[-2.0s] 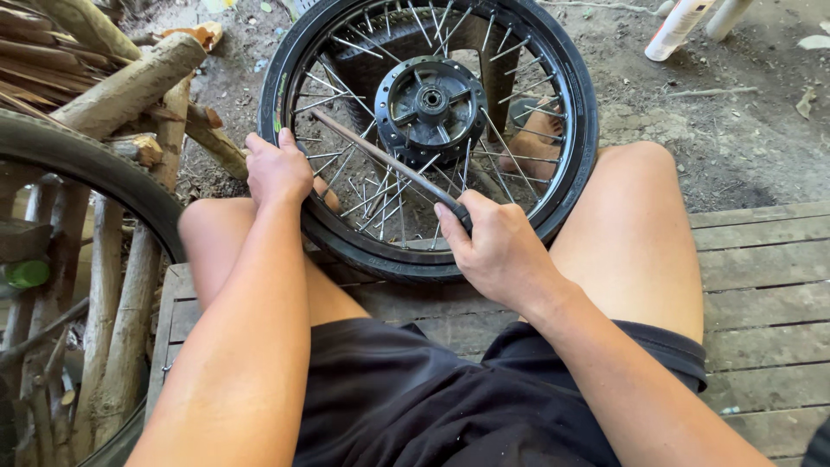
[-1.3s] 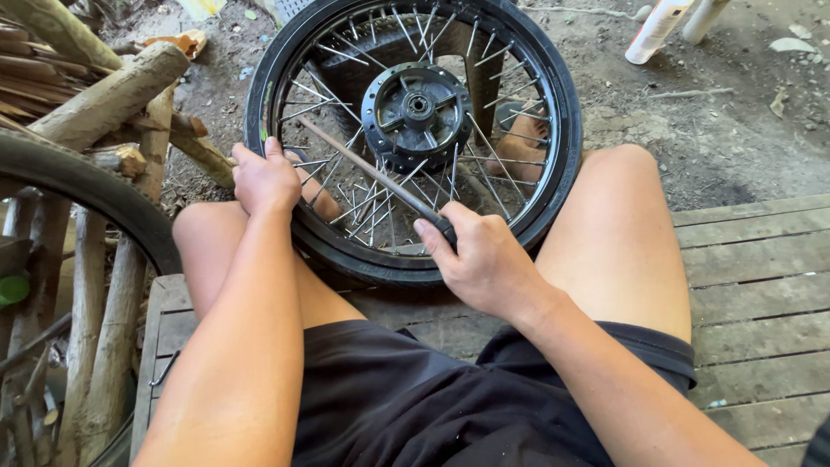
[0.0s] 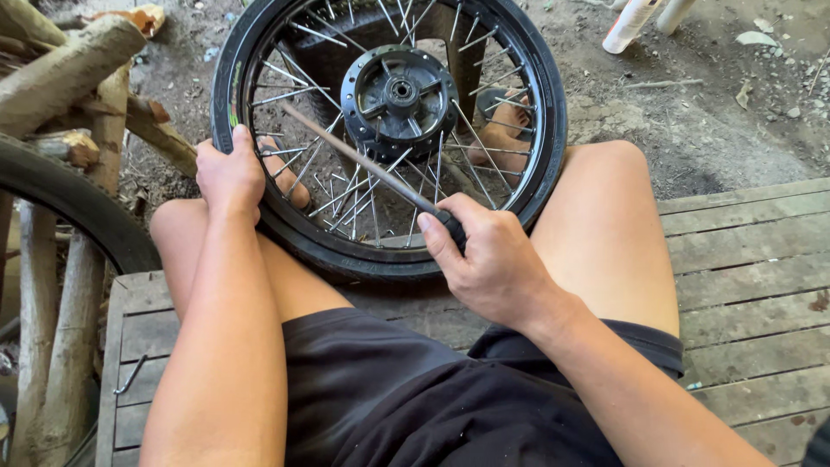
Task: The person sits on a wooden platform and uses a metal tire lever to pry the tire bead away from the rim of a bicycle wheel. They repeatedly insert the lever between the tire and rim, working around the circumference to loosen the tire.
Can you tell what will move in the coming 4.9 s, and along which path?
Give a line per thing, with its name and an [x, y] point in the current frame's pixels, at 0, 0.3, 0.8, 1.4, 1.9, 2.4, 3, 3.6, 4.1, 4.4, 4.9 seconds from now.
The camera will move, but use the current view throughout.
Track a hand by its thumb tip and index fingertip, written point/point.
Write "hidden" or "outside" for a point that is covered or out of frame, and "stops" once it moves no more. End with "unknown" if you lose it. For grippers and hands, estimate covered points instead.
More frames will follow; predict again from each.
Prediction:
black-handled metal hacksaw: [372, 167] [361, 159] [334, 157] [293, 133] [334, 162] [294, 128] [345, 169] [339, 159] [311, 151] [316, 141] [331, 149]
left hand: [240, 128]/[225, 143] [239, 124]/[222, 145] [236, 125]/[221, 150] [233, 126]/[219, 146] [234, 125]/[223, 148] [233, 122]/[221, 145] [234, 122]/[218, 145] [234, 127]/[218, 152] [237, 132]/[221, 153] [237, 136]/[226, 158] [240, 134]/[238, 165]
right hand: [421, 223]/[429, 222] [414, 215]/[425, 224] [386, 213]/[409, 226] [324, 164]/[350, 175] [391, 217]/[413, 225] [323, 159]/[349, 168] [404, 231]/[425, 238] [401, 214]/[429, 226] [354, 189]/[379, 196] [364, 177]/[383, 189] [378, 188]/[398, 197]

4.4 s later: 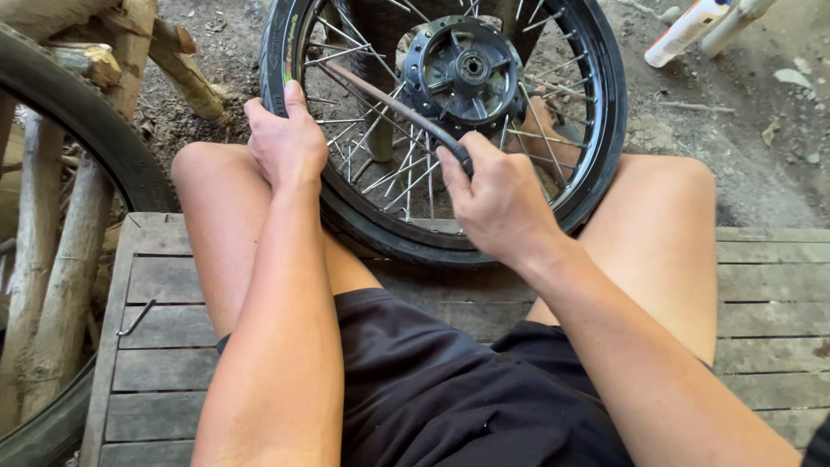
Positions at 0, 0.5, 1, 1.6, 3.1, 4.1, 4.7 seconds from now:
black-handled metal hacksaw: [396, 106] [414, 118] [451, 166] [408, 142] [416, 137] [432, 149] [391, 123]
left hand: [292, 85]/[272, 106] [295, 83]/[282, 116] [272, 45]/[260, 92] [273, 50]/[267, 102] [271, 42]/[266, 97] [269, 51]/[270, 100] [268, 52]/[263, 104]
right hand: [441, 155]/[455, 171] [456, 170]/[472, 183] [506, 248]/[521, 256] [446, 199]/[465, 209] [457, 203]/[474, 212] [482, 220]/[499, 229] [430, 176]/[449, 183]

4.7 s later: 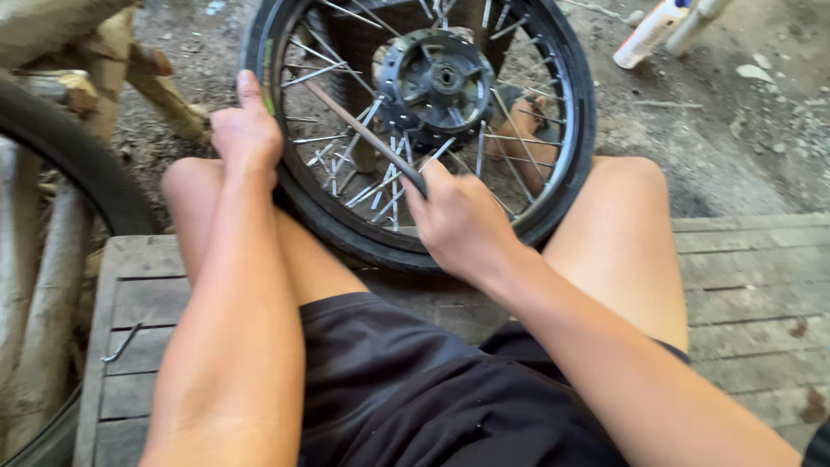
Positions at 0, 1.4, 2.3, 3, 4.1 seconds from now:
black-handled metal hacksaw: [367, 135] [423, 183] [389, 152] [409, 165] [340, 116]
right hand: [408, 185]/[426, 190] [487, 261]/[504, 266] [444, 220]/[459, 220] [473, 242]/[486, 241] [368, 153]/[389, 152]

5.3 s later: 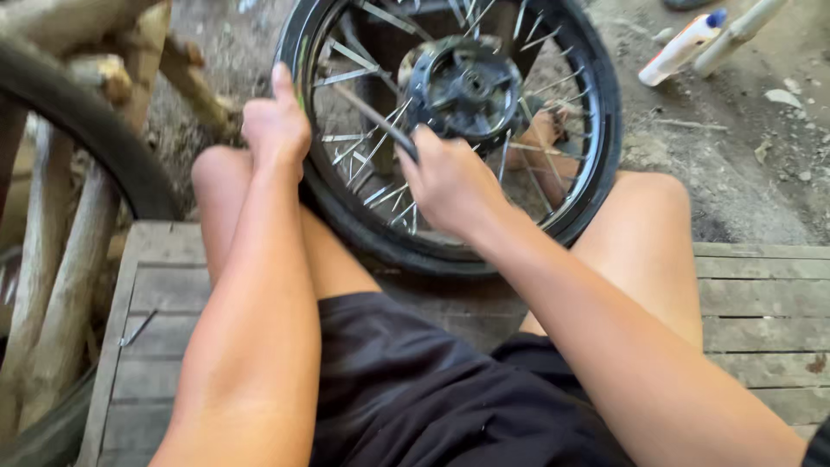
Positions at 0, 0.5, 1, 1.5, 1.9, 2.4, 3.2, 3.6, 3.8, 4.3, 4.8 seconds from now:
black-handled metal hacksaw: [376, 119] [382, 125] [374, 105] [414, 148] [444, 171] [370, 111] [394, 131] [465, 175] [461, 179] [397, 126] [371, 111]
left hand: [282, 68]/[279, 113] [280, 67]/[273, 114] [280, 67]/[279, 113] [273, 60]/[262, 111] [277, 64]/[264, 110] [279, 68]/[278, 113] [275, 59]/[265, 109] [278, 65]/[274, 110] [273, 64]/[266, 112] [286, 66]/[276, 111] [280, 67]/[268, 116]
right hand: [400, 149]/[419, 153] [413, 162]/[431, 164] [401, 142]/[419, 148] [468, 215]/[484, 219] [509, 248]/[518, 249] [392, 141]/[414, 150] [433, 183]/[443, 183] [534, 255]/[543, 255] [524, 258]/[536, 260] [431, 171]/[448, 179] [393, 138]/[413, 144]

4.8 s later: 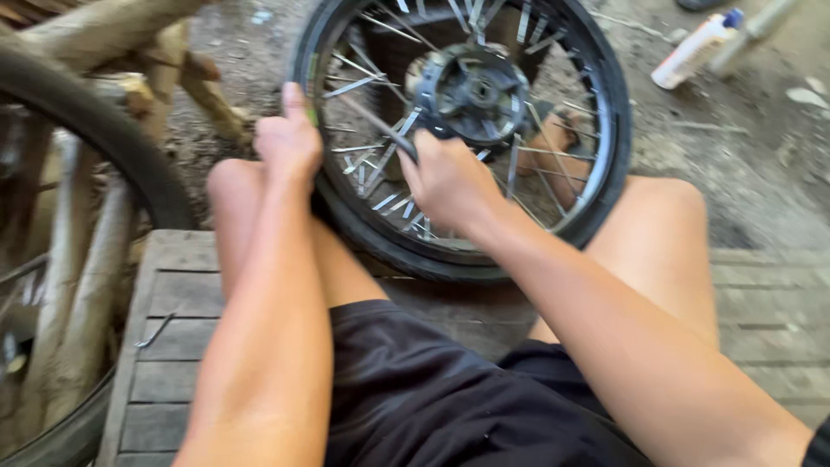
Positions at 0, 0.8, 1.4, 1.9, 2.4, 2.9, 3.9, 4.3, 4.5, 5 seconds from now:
black-handled metal hacksaw: [377, 123] [368, 118] [473, 198] [466, 177] [456, 167] [434, 169] [425, 164] [410, 139] [456, 189] [395, 132]
left hand: [290, 80]/[279, 127] [290, 82]/[284, 130] [292, 80]/[287, 130] [293, 92]/[286, 137] [285, 79]/[291, 115] [278, 84]/[298, 124] [284, 80]/[281, 114] stops
right hand: [398, 150]/[418, 155] [393, 151]/[411, 158] [536, 277]/[552, 284] [526, 250]/[538, 256] [513, 248]/[510, 234] [475, 240]/[499, 247] [472, 243]/[485, 247] [449, 199]/[465, 211] [510, 271]/[522, 273] [425, 183]/[439, 189]

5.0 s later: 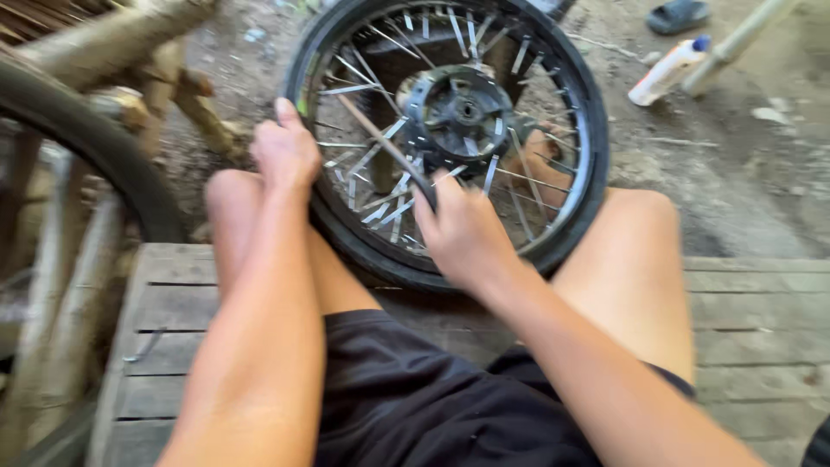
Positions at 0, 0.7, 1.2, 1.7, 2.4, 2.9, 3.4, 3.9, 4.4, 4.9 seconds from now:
black-handled metal hacksaw: [388, 147] [386, 142] [374, 124] [368, 135] [414, 169] [349, 108] [379, 124] [492, 183] [509, 166] [523, 184]
black spoked wheel with tire: [458, 122] [459, 124] [458, 118] [454, 120] [451, 115] [455, 122] [460, 120] [475, 117] [480, 100] [494, 98]
left hand: [282, 97]/[281, 130] [283, 100]/[281, 134] [280, 96]/[283, 130] [277, 97]/[281, 129] [271, 96]/[275, 131] [280, 101]/[283, 134] [283, 103]/[281, 139] [291, 97]/[294, 132] [321, 19]/[310, 64] [303, 34]/[288, 32]
right hand: [416, 195]/[430, 200] [415, 187]/[429, 193] [399, 159]/[414, 173] [392, 176]/[414, 183] [477, 254]/[480, 251] [357, 124]/[378, 133] [398, 154]/[417, 169] [556, 262]/[551, 264] [569, 255]/[569, 253] [598, 274]/[600, 279]

